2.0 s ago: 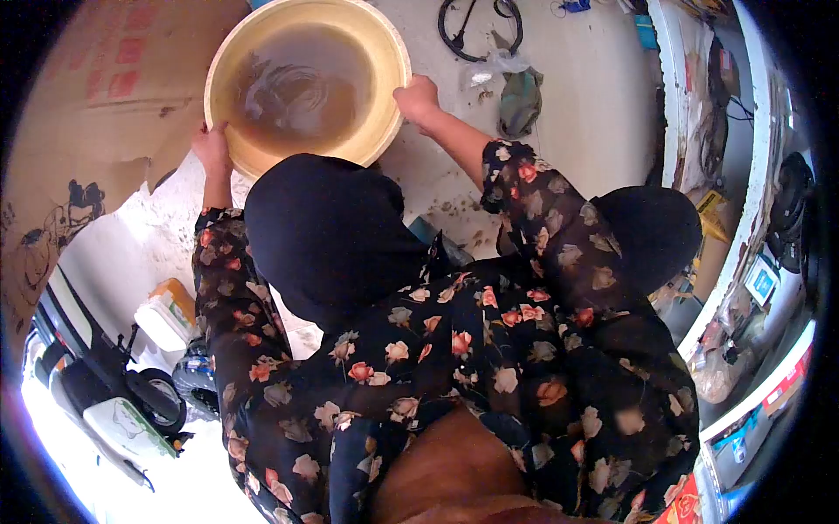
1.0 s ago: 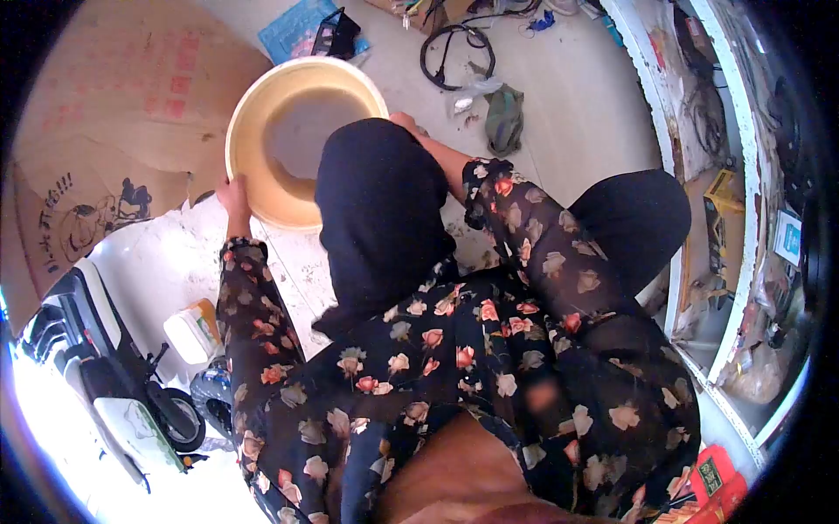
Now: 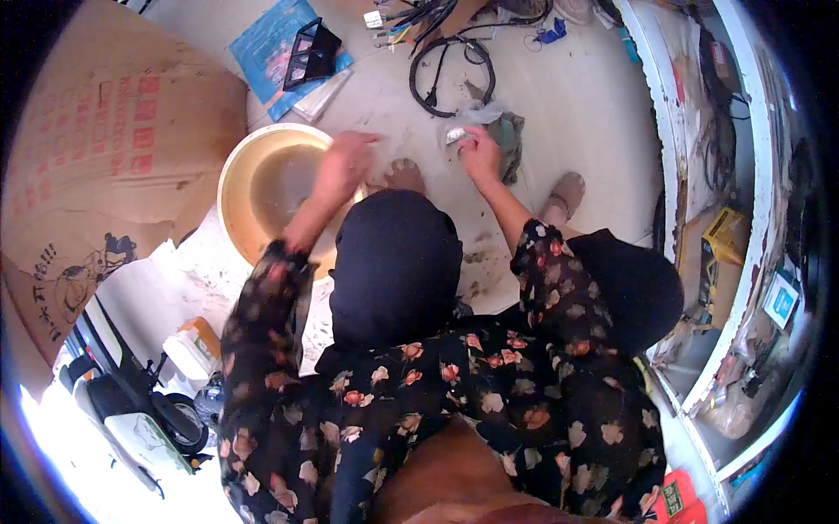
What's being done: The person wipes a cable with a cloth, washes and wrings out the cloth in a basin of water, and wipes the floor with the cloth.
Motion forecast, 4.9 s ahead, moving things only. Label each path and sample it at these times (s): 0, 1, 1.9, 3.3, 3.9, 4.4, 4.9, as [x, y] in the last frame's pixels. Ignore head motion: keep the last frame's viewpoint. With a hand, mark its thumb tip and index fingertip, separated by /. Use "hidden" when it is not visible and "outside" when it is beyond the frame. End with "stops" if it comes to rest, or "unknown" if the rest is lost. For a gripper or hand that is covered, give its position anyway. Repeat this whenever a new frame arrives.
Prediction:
green cloth: [507, 144] [499, 134] [508, 124] [555, 176] [477, 144] [517, 95] [388, 87]
coiled black cable: [451, 76] [364, 81] [274, 95] [564, 174] [637, 129] [597, 154] [604, 87]
left hand: [366, 156]/[374, 138] [326, 69]/[323, 83] [241, 103]/[249, 122] [564, 160]/[551, 113] [471, 57]/[479, 55] [553, 100]/[547, 24] [515, 72]/[498, 20]
right hand: [465, 141]/[465, 129] [490, 162]/[498, 132] [516, 118]/[526, 104] [606, 134]/[592, 162] [764, 202]/[728, 230] [736, 185]/[689, 215] [763, 166]/[727, 121]

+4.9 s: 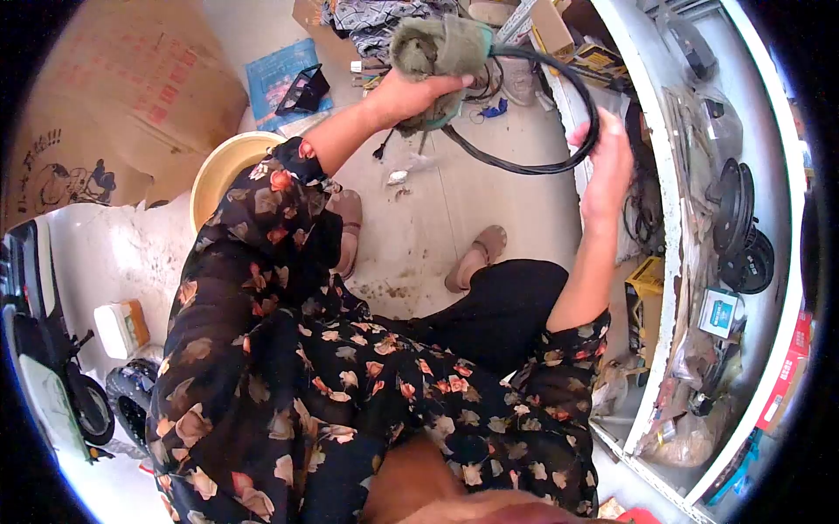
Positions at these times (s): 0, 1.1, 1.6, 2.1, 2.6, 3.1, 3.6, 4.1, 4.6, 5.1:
green cloth: [437, 59] [452, 98] [495, 86] [435, 96] [467, 73] [489, 208] [403, 70] [420, 63] [489, 141] [515, 134]
coiled black cable: [520, 109] [529, 143] [491, 164] [530, 145] [480, 156] [552, 94] [500, 112] [490, 164] [495, 193] [523, 191]
left hand: [473, 85]/[470, 68] [449, 50]/[477, 68] [514, 127]/[513, 99] [480, 102]/[478, 101] [488, 104]/[488, 80] [518, 179]/[521, 182] [440, 23]/[459, 48] [425, 3]/[438, 15] [479, 140]/[503, 115] [524, 154]/[528, 127]
right hand: [609, 120]/[590, 112] [610, 146]/[585, 161] [566, 139]/[542, 166] [630, 150]/[601, 167] [565, 143]/[539, 173] [645, 142]/[611, 149] [591, 139]/[564, 161] [560, 151]/[540, 179] [539, 166]/[526, 195] [543, 171]/[534, 199]

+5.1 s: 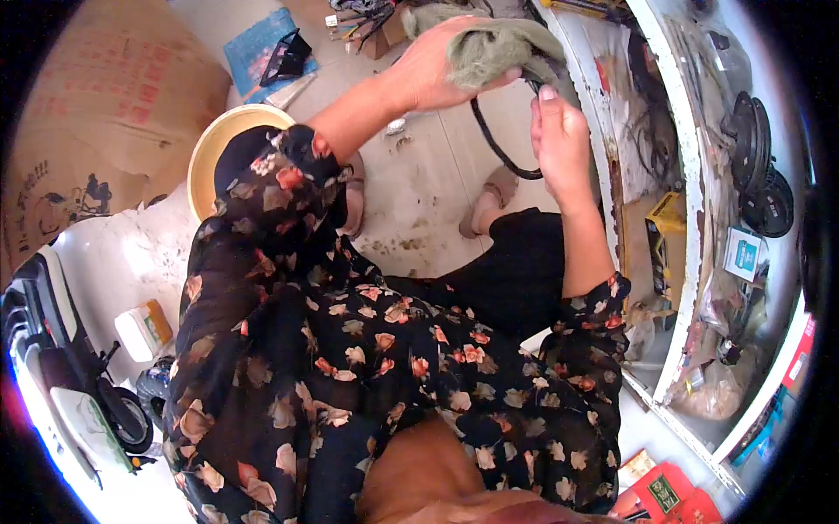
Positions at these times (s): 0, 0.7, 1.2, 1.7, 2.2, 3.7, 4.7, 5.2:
green cloth: [501, 52] [357, 14] [488, 58] [499, 41] [440, 57] [394, 45] [352, 38] [294, 21]
coiled black cable: [522, 115] [533, 105] [501, 86] [499, 93] [540, 60] [490, 22] [465, 75] [565, 82]
left hand: [514, 73]/[515, 44] outside [505, 5]/[511, 13] [528, 28]/[526, 28] [441, 17]/[471, 28] [385, 8]/[424, 21] outside outside
right hand: [540, 91]/[535, 124] [586, 97]/[574, 118] [610, 68]/[586, 102] [580, 46]/[575, 74] [641, 56]/[619, 73] [596, 25]/[573, 42] [547, 52]/[522, 76] [610, 69]/[586, 77]

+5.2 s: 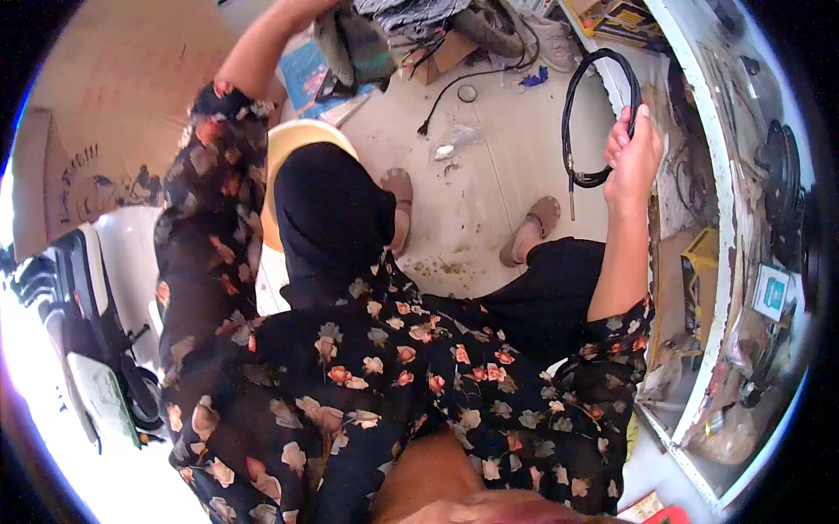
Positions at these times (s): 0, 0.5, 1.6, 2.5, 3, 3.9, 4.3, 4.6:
green cloth: [351, 46] [294, 149] hidden [305, 163] stops
coiled black cable: [602, 118] [565, 118] hidden [497, 141] [449, 128] [379, 113] [387, 115] [387, 115]
blue lanyard with key ring: [532, 79] [532, 79] [532, 79] [532, 79] [532, 79] [531, 78] [522, 104] [487, 83]
left hand: outside [288, 132]/[291, 125] unknown
right hand: [643, 105]/[621, 113] [604, 100]/[584, 115] unknown

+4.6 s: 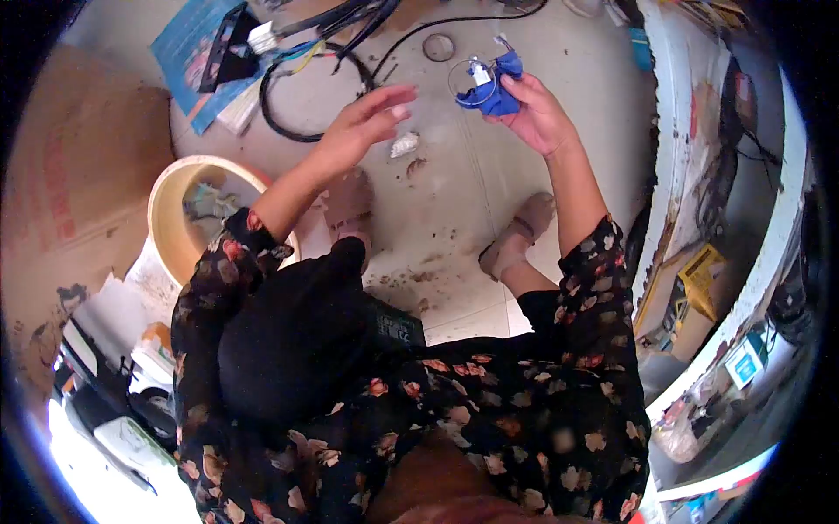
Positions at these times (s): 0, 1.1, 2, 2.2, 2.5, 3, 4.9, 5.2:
blue lanyard with key ring: [490, 85] [424, 83] [367, 122] [331, 105] [160, 63] hidden hidden hidden
left hand: [401, 107]/[412, 92] [365, 91]/[364, 83] [367, 107]/[370, 104] [335, 93]/[343, 92] [171, 50]/[180, 45] unknown
right hand: [506, 76]/[488, 76] [476, 64]/[468, 67] [373, 125]/[371, 102] [385, 99]/[384, 74] [432, 75]/[425, 67] [467, 76]/[459, 66] [474, 79]/[469, 73] [433, 115]/[457, 77]

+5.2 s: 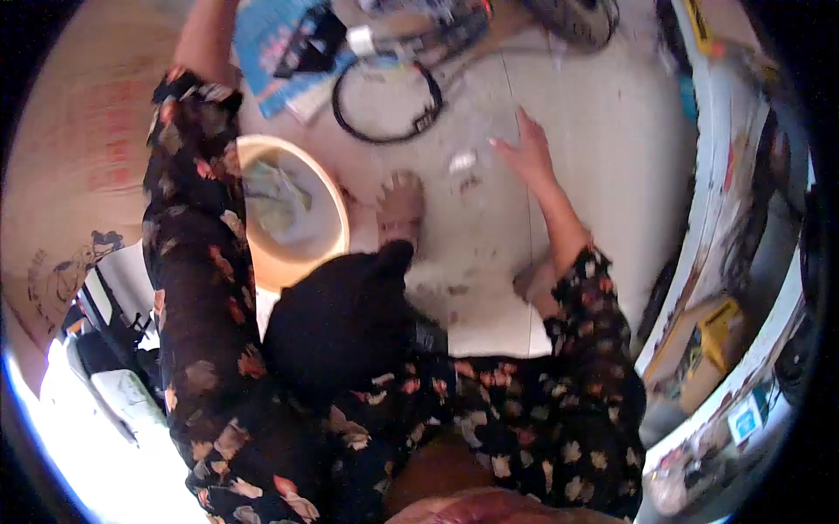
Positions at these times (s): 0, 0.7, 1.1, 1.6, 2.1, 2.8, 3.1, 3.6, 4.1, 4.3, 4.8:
coiled black cable: [387, 96] [387, 96] [387, 96] [387, 96] [381, 97] outside hidden hidden hidden hidden hidden
small clear plastic bag with white contents: [463, 160] [479, 143] [443, 138] [321, 91] [308, 116] stops
black power cord with plug: [505, 51] [505, 51] [505, 51] [505, 51] [505, 51] [505, 51] [505, 51] [505, 51] [505, 51] [453, 94] [483, 64]
left hand: outside [438, 160]/[441, 147] [442, 143]/[445, 126] [325, 101]/[321, 93] [409, 146]/[408, 127] [159, 13]/[183, 25] outside [296, 115]/[298, 86] [409, 163]/[415, 141] [424, 130]/[424, 112] [285, 166]/[269, 152]
right hand: [495, 140]/[520, 108] [479, 151]/[493, 140] [446, 150]/[446, 138] [523, 121]/[521, 115] [442, 98]/[445, 104] [519, 124]/[515, 128] [535, 125]/[530, 125] [554, 134]/[553, 125] [465, 184]/[474, 176] [440, 165]/[442, 153] [461, 170]/[459, 162]

